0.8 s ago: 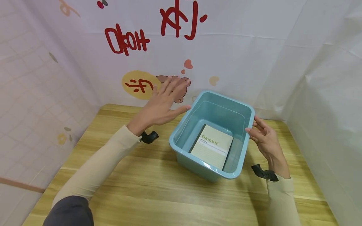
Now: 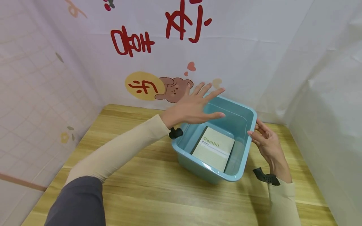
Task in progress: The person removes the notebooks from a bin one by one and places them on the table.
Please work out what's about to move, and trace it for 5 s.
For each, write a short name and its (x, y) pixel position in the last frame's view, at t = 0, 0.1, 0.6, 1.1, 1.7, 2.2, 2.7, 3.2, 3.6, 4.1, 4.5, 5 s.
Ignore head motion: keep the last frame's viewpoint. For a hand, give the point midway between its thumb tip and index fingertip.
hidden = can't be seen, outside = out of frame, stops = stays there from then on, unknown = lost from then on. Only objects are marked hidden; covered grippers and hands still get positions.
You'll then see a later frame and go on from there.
cream Gambit notebook: (213, 149) (213, 149) (213, 149) (213, 149) (213, 149) (213, 149) (214, 148) (214, 148) (213, 146) (214, 146) (215, 144) (218, 141)

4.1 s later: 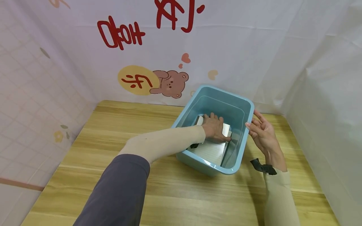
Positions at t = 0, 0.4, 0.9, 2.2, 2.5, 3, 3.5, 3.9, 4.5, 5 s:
cream Gambit notebook: (211, 141) (212, 139) (214, 136) (220, 113) (219, 107) (208, 97) (184, 89) (165, 94) (148, 106) (148, 118)
left hand: (225, 133) (228, 129) (234, 121) (244, 98) (244, 91) (234, 71) (207, 56) (182, 66) (160, 80) (161, 96)

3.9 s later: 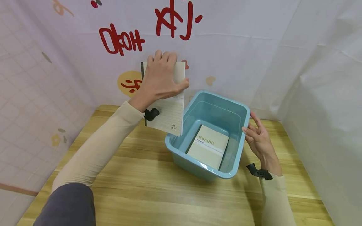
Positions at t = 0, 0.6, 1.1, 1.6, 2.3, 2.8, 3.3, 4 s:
cream Gambit notebook: (164, 99) (147, 110) (147, 122) (147, 131) (149, 136) stops
left hand: (181, 71) (159, 84) (160, 100) (161, 113) (165, 120) (164, 123) (167, 115) (176, 102)

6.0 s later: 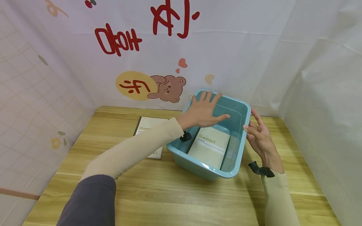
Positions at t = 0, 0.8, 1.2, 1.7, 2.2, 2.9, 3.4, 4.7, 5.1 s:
cream Gambit notebook: (209, 146) (209, 146) (209, 146) (209, 146) (208, 146) (208, 146) (207, 145) (212, 137) (212, 130)
left hand: (226, 105) (233, 127) (230, 134) (228, 136) (227, 134) (226, 134) (224, 136) (229, 122) (231, 116)

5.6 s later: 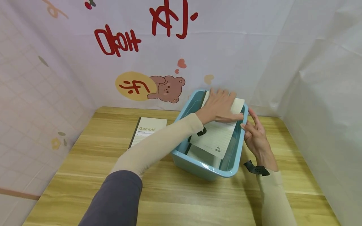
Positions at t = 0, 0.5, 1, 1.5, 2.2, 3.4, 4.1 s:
cream Gambit notebook: (217, 124) (218, 113) (202, 101) (168, 99) (129, 112) (116, 130) (118, 133)
left hand: (238, 109) (242, 95) (224, 75) (187, 72) (144, 93) (131, 114) (135, 117)

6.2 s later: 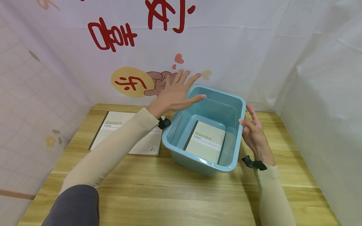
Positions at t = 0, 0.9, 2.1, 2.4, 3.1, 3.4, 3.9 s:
left hand: (203, 84) (226, 104) (224, 131) (222, 133) (223, 132) (222, 131) (220, 131)

